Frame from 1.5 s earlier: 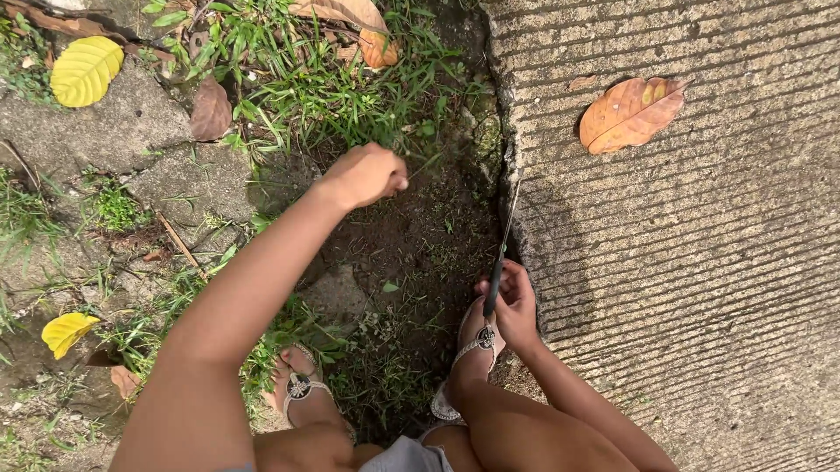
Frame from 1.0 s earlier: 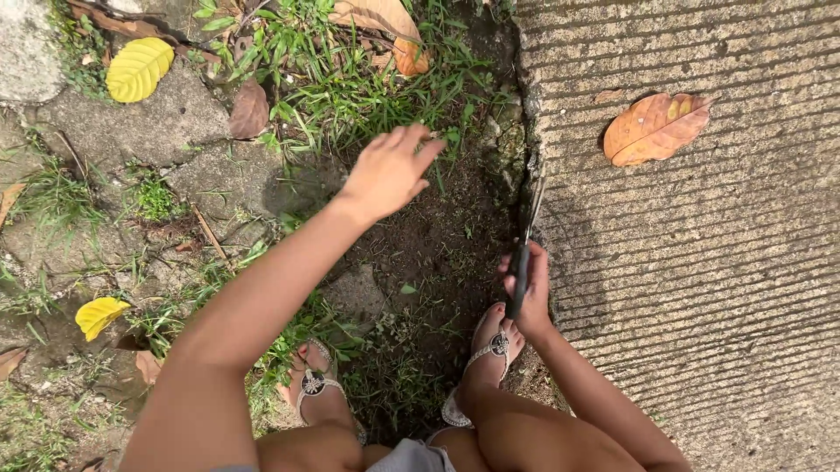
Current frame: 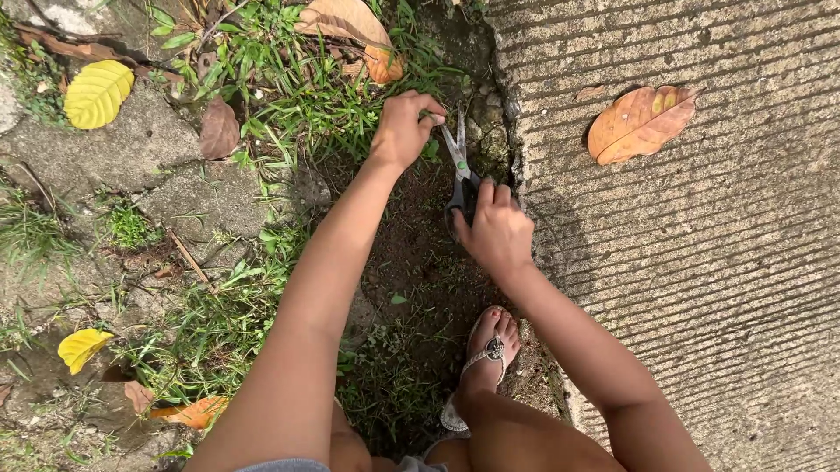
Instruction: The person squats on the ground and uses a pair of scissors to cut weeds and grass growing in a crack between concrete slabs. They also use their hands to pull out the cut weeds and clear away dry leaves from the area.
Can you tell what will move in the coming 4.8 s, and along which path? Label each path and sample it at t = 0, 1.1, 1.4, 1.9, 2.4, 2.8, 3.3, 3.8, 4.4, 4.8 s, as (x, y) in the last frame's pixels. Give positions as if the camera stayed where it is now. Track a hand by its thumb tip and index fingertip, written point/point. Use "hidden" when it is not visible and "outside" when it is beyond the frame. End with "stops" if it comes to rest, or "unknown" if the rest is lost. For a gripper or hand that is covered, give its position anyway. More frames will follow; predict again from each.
black-handled scissors: (462, 170) (461, 153) (462, 150) (470, 164) (473, 248) (468, 222) (455, 210) (446, 205) (408, 162) (386, 150)
left hand: (423, 124)/(441, 118) (430, 122)/(443, 116) (437, 117)/(441, 113) (436, 116)/(441, 111) (423, 156)/(455, 145) (430, 119)/(436, 122) (293, 171)/(296, 172) (356, 166)/(392, 118) (337, 115)/(352, 110) (323, 115)/(348, 112)
right hand: (461, 205)/(495, 182) (471, 188)/(492, 163) (472, 186)/(476, 188) (472, 204)/(502, 184) (477, 291)/(508, 260) (472, 271)/(497, 236) (462, 256)/(486, 217) (450, 253)/(477, 210) (423, 204)/(445, 153) (406, 184)/(419, 146)

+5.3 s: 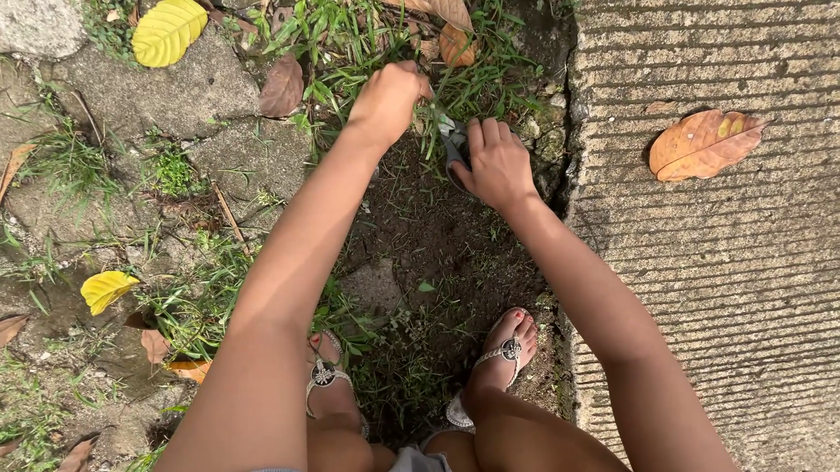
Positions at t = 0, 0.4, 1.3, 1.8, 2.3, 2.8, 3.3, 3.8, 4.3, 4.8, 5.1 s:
black-handled scissors: (445, 127) (444, 118) (449, 256) (427, 155) (385, 129) (374, 117) (368, 123) (409, 197) (429, 273) stops
left hand: (405, 100)/(427, 99) (405, 96)/(425, 99) (377, 136)/(344, 56) (347, 107)/(335, 96) (351, 90)/(343, 89) (342, 93)/(335, 87) (353, 90)/(359, 84) (348, 149)/(331, 109) (288, 204)/(284, 192) (440, 160)/(447, 153) (406, 138)/(418, 139)
right hand: (456, 159)/(479, 121) (451, 151)/(475, 119) (477, 278)/(482, 238) (448, 185)/(471, 142) (408, 159)/(424, 126) (393, 151)/(415, 114) (386, 139)/(404, 120) (419, 225)/(432, 203) (467, 285)/(456, 252) (462, 242)/(464, 218) (451, 173)/(459, 143)

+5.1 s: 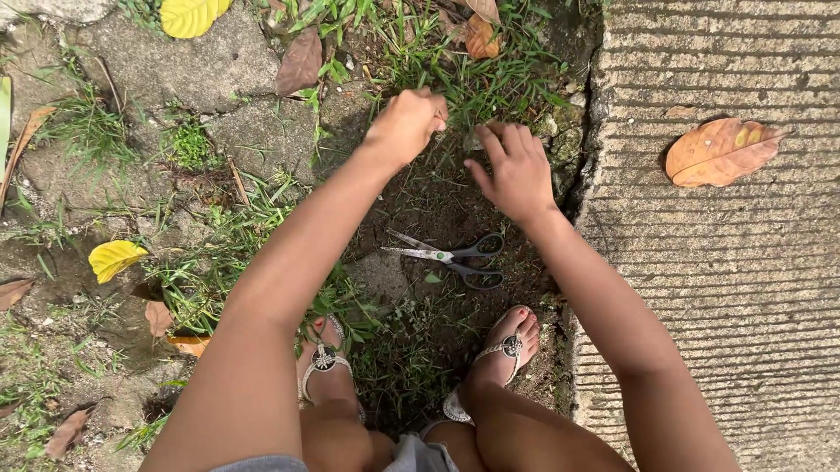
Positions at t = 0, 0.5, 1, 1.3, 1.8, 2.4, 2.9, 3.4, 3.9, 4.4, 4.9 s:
large tan dry leaf: (478, 5) (478, 5) (478, 5) (478, 5) (478, 5) (478, 5) (478, 5) (478, 5) (478, 5) outside outside
small orange dry leaf: (482, 37) (482, 37) (482, 37) (482, 37) (482, 37) (482, 37) (482, 37) (482, 37) (451, 68) (291, 229) (291, 229)
left hand: (425, 120)/(437, 123) (334, 191)/(301, 165) (410, 191)/(421, 171) (385, 155)/(389, 158) (315, 162)/(302, 123) (347, 148)/(337, 109) (372, 154)/(369, 127) (387, 182)/(398, 184) (310, 163)/(273, 127) (332, 179)/(290, 126) (240, 126)/(220, 97)
right hand: (469, 159)/(480, 129) (425, 181)/(426, 163) (403, 307)/(400, 292) (448, 255)/(451, 225) (412, 160)/(409, 149) (474, 95)/(469, 95) (473, 66)/(468, 74) (394, 210)/(387, 183) (443, 115)/(441, 100) (432, 27)/outside (450, 5)/outside

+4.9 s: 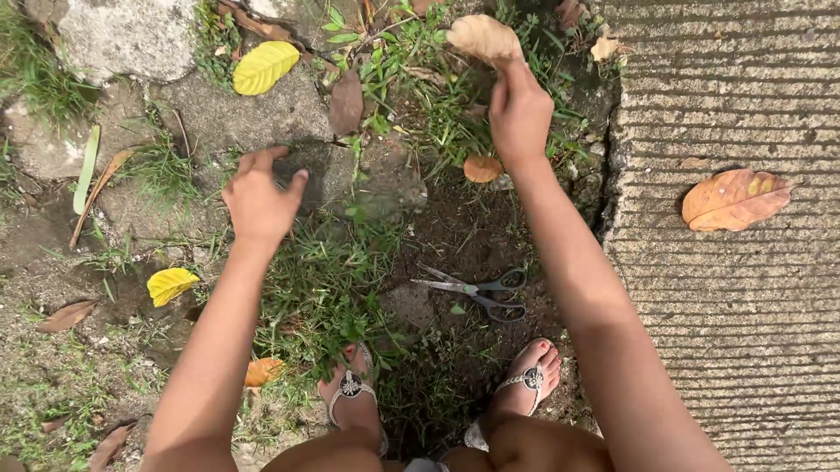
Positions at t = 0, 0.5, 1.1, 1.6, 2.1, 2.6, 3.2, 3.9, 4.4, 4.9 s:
large tan dry leaf: (484, 39) (479, 60) (488, 147) (488, 197) (489, 223) (430, 242) (329, 135) stops
left hand: (304, 179)/(288, 155) (285, 156)/(268, 135) (285, 159)/(269, 135) (322, 159)/(308, 131) (370, 185)/(365, 154) (409, 238)/(410, 237) (400, 202)/(391, 161) (485, 220)/(480, 213) (487, 207)/(480, 209) (473, 203)/(476, 195)
right hand: (489, 82)/(482, 75) (483, 111)/(478, 102) (488, 194)/(482, 169) (486, 226)/(486, 210) (489, 254)/(485, 227) (493, 234)/(491, 211) (420, 302)/(426, 249) (529, 199)/(534, 200) (535, 201)/(537, 193) (513, 209)/(520, 207)

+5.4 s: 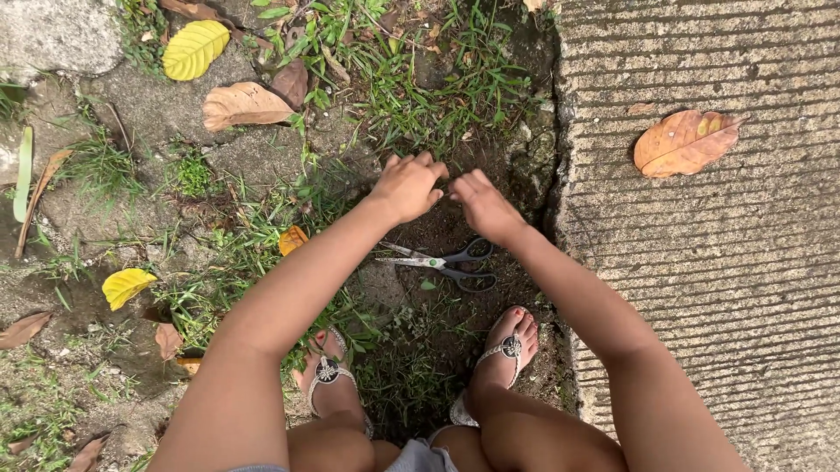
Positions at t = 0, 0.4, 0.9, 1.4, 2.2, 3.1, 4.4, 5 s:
left hand: (433, 192)/(443, 177) (445, 199)/(457, 185) (384, 251)/(369, 256) (337, 168)/(308, 150) (372, 106)/(378, 76) (375, 113)/(367, 117) (389, 141)/(370, 158) (331, 125)/(292, 111)
right hand: (454, 194)/(456, 194) (476, 214)/(471, 212) (440, 247)/(442, 231) (431, 207)/(431, 210) (447, 280)/(451, 249) (458, 274)/(452, 249) (465, 271)/(458, 248) (469, 280)/(457, 255)

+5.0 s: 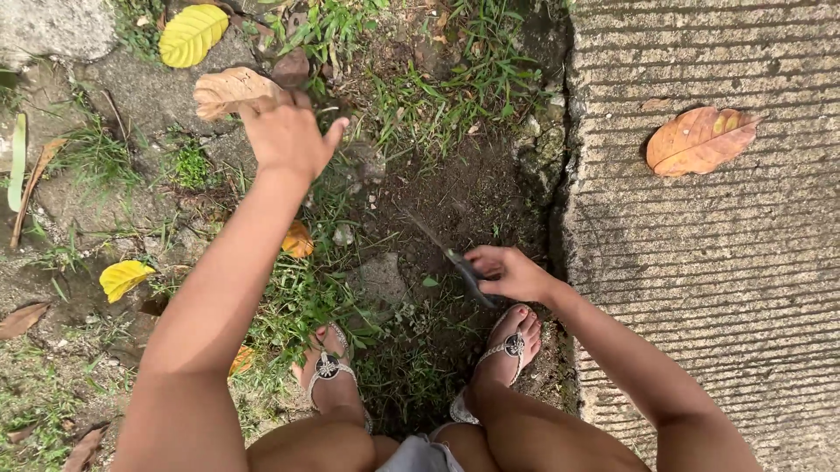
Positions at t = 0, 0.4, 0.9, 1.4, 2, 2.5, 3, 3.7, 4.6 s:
black-handled scissors: (454, 258) (480, 165) (454, 124) (438, 124) (414, 113) (401, 104) (427, 119) (411, 144) (393, 121)
left hand: (338, 126)/(298, 110) (394, 130)/(411, 67) (374, 78)/(393, 72) (363, 80)/(386, 71) (355, 82)/(369, 79) (333, 130)/(341, 114) (382, 135)/(360, 77) (365, 91)/(355, 81) (340, 101)/(336, 85)
right hand: (477, 287)/(465, 261) (475, 212)/(501, 161) (471, 161)/(481, 111) (453, 160)/(463, 115) (425, 141)/(437, 109) (411, 128)/(423, 108) (419, 162)/(444, 129) (423, 176)/(435, 135) (376, 149)/(417, 139)

